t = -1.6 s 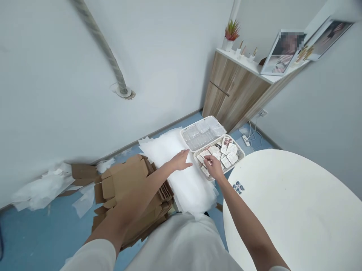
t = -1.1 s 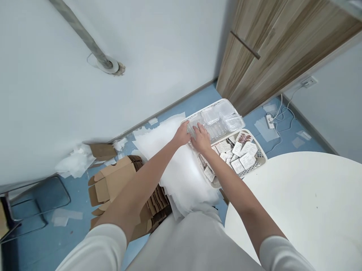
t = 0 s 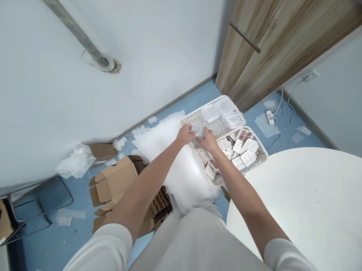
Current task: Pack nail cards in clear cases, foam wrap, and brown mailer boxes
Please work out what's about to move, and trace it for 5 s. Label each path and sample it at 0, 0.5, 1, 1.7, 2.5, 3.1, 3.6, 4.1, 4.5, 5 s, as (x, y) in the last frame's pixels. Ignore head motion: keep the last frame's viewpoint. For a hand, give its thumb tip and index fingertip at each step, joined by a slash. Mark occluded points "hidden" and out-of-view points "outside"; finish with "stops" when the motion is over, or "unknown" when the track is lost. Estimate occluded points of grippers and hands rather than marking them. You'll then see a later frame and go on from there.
clear plastic hinged case: (197, 129) (199, 151) (229, 251) outside outside outside outside outside outside outside
left hand: (193, 133)/(193, 127) (190, 151)/(190, 146) (216, 254)/(212, 244) outside outside outside outside outside outside outside
right hand: (197, 138)/(204, 128) (207, 154)/(210, 143) outside/(248, 249) outside outside outside outside outside outside outside

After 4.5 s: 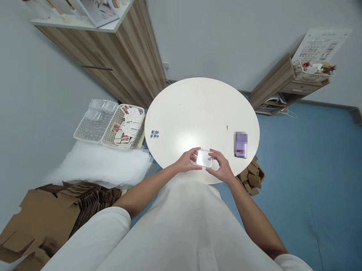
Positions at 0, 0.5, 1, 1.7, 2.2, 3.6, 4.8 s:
clear plastic hinged case: (204, 158) (200, 160) (200, 159) (201, 154) (197, 153) (198, 151) (199, 149)
left hand: (202, 169)/(202, 149) (198, 172)/(197, 150) (194, 166)/(194, 152) (194, 165)/(194, 159) (192, 161)/(191, 156) (194, 164)/(192, 158) (152, 141)/(151, 130)
right hand: (207, 169)/(208, 155) (203, 171)/(204, 157) (203, 168)/(204, 156) (207, 152)/(206, 149) (200, 164)/(203, 156) (203, 165)/(203, 158) (161, 141)/(163, 131)

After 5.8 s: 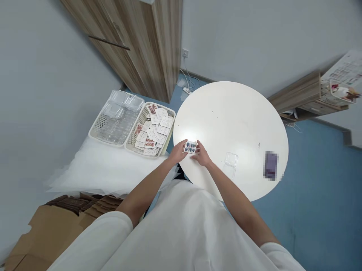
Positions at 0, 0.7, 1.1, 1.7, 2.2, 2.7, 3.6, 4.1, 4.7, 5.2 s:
clear plastic hinged case: (230, 164) (230, 164) (230, 164) (230, 164) (231, 166) (230, 168) (241, 175) (244, 177) stops
card of dark blue press-on nails: (191, 147) (228, 178) (233, 176) (230, 171) (230, 172) (230, 175) (241, 181) (245, 185) (248, 183) (246, 181)
left hand: (187, 153)/(188, 141) (220, 182)/(223, 170) (227, 182)/(228, 169) (223, 176)/(226, 165) (222, 176)/(225, 163) (224, 176)/(222, 169) (235, 181)/(230, 173) (236, 183)/(232, 176) (236, 175)/(236, 176) (242, 183)/(235, 173)
right hand: (192, 157)/(197, 141) (228, 185)/(230, 171) (233, 184)/(234, 170) (230, 179)/(231, 166) (230, 181)/(233, 167) (234, 181)/(233, 171) (253, 173)/(244, 170) (254, 175)/(249, 170) (256, 178)/(252, 175) (255, 180)/(248, 174)

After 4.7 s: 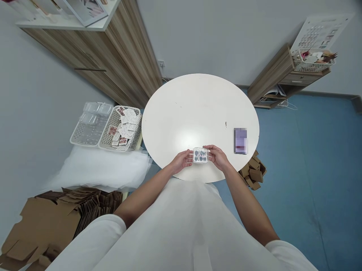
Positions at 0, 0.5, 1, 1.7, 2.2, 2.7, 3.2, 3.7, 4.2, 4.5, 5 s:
clear plastic hinged case: (200, 155) (200, 154) (206, 154) (192, 151) (164, 142) (152, 135) (151, 135) (152, 131) stops
card of dark blue press-on nails: (200, 156) (200, 155) (206, 154) (192, 151) (163, 142) (151, 136) (151, 135) (151, 131) stops
left hand: (190, 151)/(194, 153) (197, 158)/(195, 151) (203, 159)/(201, 163) (187, 158)/(185, 150) (161, 149)/(159, 141) (151, 142)/(148, 135) (150, 141)/(147, 135) (150, 138)/(148, 132) (151, 138)/(147, 131) (151, 140)/(144, 132) (150, 165)/(148, 161)
right hand: (209, 151)/(206, 149) (210, 153)/(207, 150) (211, 158)/(212, 152) (196, 155)/(199, 145) (166, 146)/(171, 139) (154, 142)/(158, 134) (153, 143)/(158, 134) (152, 139)/(158, 131) (152, 140)/(158, 131) (151, 143)/(159, 131) (164, 162)/(165, 154)

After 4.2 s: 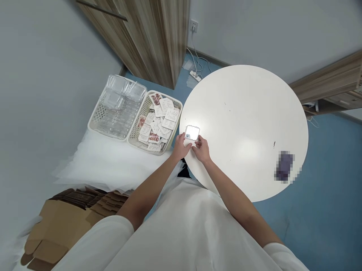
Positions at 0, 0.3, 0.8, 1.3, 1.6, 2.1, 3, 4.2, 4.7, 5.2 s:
white foam wrap sheet: (116, 160) (116, 160) (116, 160) (116, 160) (116, 160) (130, 163) (127, 160) (133, 156) (154, 151) (206, 145)
left hand: (191, 143)/(185, 132) (192, 146)/(182, 132) (190, 177)/(184, 168) (174, 203)/(169, 188) (163, 210)/(159, 193) (150, 187)/(140, 175) (137, 167)/(139, 165) (141, 172)/(134, 170) (158, 177)/(148, 169) (198, 174)/(190, 163)
right hand: (192, 146)/(198, 135) (192, 150)/(200, 135) (206, 176)/(204, 165) (196, 190)/(194, 182) (174, 201)/(174, 190) (155, 180)/(152, 171) (146, 171)/(137, 170) (142, 164)/(130, 161) (167, 176)/(160, 165) (230, 179)/(229, 164)

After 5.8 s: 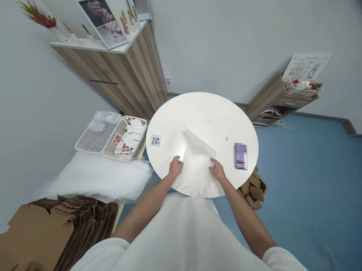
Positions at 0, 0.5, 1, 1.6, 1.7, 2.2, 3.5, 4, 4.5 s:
clear plastic hinged case: (156, 141) (156, 141) (156, 141) (156, 141) (156, 141) (157, 141) (198, 165) stops
card of dark blue press-on nails: (156, 141) (156, 141) (156, 141) (156, 141) (156, 141) (157, 142) hidden (198, 166) (198, 166)
left hand: (183, 164)/(181, 158) (184, 165)/(181, 158) (188, 170)/(188, 160) (168, 161)/(165, 151) (160, 155)/(155, 146) (152, 145)/(152, 141) (192, 173)/(193, 164) (186, 184)/(189, 176) (182, 173)/(184, 173)
right hand: (212, 168)/(211, 159) (206, 170)/(206, 161) (205, 171)/(206, 162) (185, 168)/(186, 158) (174, 164)/(176, 155) (156, 148)/(161, 142) (204, 175)/(203, 167) (199, 183)/(198, 181) (200, 181)/(202, 174)

